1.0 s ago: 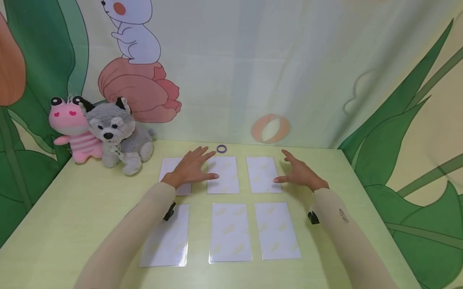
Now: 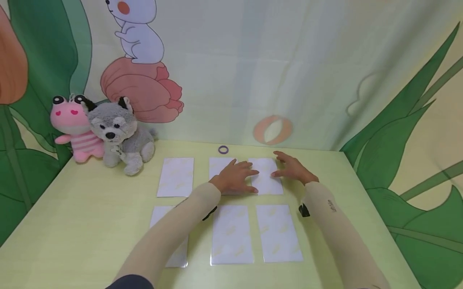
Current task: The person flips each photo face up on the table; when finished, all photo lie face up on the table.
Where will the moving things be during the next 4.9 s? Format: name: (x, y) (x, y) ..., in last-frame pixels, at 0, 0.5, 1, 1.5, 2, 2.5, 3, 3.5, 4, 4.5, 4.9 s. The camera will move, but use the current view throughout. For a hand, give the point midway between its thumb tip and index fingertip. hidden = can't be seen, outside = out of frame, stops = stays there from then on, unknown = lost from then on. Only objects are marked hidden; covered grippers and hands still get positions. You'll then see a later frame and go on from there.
parrot photo with white back: (265, 176) (265, 176) (265, 176) (265, 176) (265, 176) (266, 174) (266, 173) (267, 165) (270, 160) (276, 155) (277, 153)
left hand: (256, 179) (257, 181) (257, 181) (256, 181) (256, 181) (257, 181) (258, 181) (267, 181) (271, 169) (272, 165) (269, 161)
right hand: (270, 161) (266, 158) (265, 156) (263, 157) (264, 155) (268, 155) (267, 156) (271, 149) (275, 144) (280, 142) (279, 140)

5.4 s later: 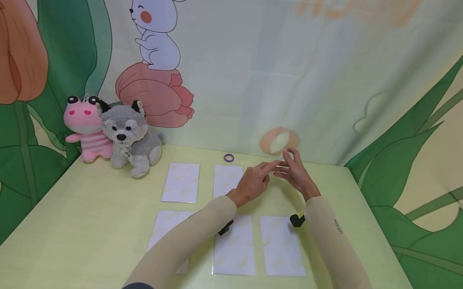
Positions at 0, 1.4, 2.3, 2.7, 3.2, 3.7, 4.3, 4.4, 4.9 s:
parrot photo with white back: (278, 162) (271, 160) (277, 164) (277, 168) (276, 175) (273, 182) (273, 186) stops
left hand: (270, 166) (264, 155) (263, 161) (263, 168) (263, 177) (263, 184) (263, 193) stops
right hand: (280, 150) (276, 155) (285, 155) (285, 155) (281, 159) (275, 166) (274, 170) stops

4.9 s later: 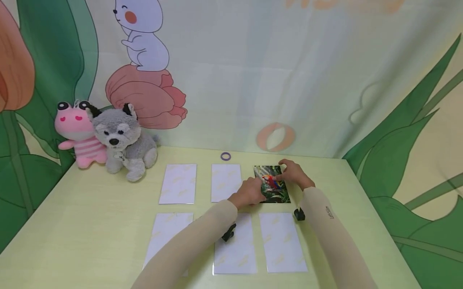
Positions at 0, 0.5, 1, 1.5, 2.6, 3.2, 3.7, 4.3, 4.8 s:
blue aurora photo with white back: (226, 183) (226, 183) (226, 183) (226, 183) (226, 183) (227, 183) (226, 179) (229, 170) (232, 163)
left hand: (261, 193) (257, 181) (232, 179) (222, 190) unknown
right hand: (272, 168) (269, 158) (251, 158) (238, 164) (235, 156) (233, 164) (234, 159) (238, 151) (241, 147)

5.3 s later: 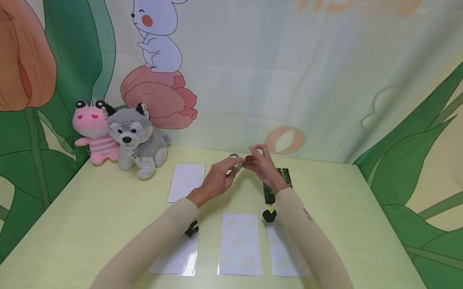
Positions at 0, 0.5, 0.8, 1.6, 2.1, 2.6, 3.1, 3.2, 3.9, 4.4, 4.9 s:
blue aurora photo with white back: (239, 165) (237, 166) (237, 163) (233, 156) (233, 158) (234, 160) (234, 163) (235, 165) (236, 178) (238, 185) (239, 184)
left hand: (241, 164) (238, 162) (235, 159) (229, 149) (226, 154) (225, 159) (225, 165) (225, 166) (227, 180) (230, 189) (229, 189)
right hand: (251, 148) (249, 147) (247, 148) (244, 153) (248, 152) (249, 149) (249, 150) (250, 150) (246, 162) (246, 168) (247, 168)

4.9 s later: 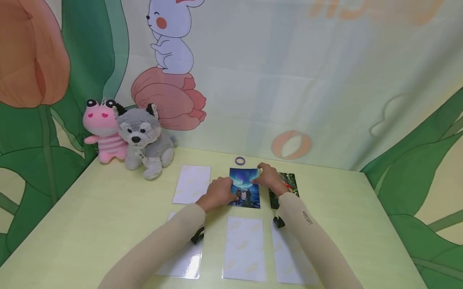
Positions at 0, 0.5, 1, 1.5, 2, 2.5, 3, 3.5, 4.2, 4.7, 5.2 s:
palm tree photo with white back: (192, 185) (192, 185) (192, 185) (192, 185) (192, 185) (192, 185) (194, 183) (194, 183) (195, 181) (198, 176) (201, 171)
left hand: (235, 192) (234, 185) (209, 175) (192, 185) (191, 189) unknown
right hand: (253, 171) (251, 166) (237, 161) (217, 165) (209, 166) (207, 163) (210, 159) (208, 164) (209, 162) (213, 159) (216, 154)

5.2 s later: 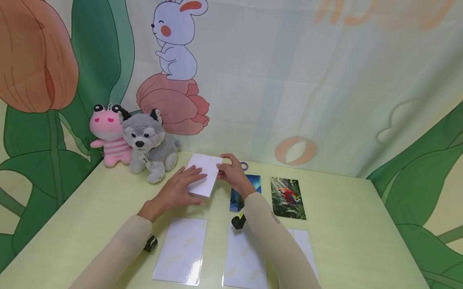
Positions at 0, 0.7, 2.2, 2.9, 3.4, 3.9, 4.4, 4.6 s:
palm tree photo with white back: (203, 175) (206, 172) (205, 170) (201, 161) (201, 161) (202, 166) (205, 172) (206, 173)
left hand: (207, 185) (210, 173) (207, 162) (199, 150) (197, 150) (197, 155) (196, 164) (197, 166)
right hand: (219, 159) (221, 156) (219, 156) (218, 162) (219, 162) (222, 165) (226, 164) (227, 163)

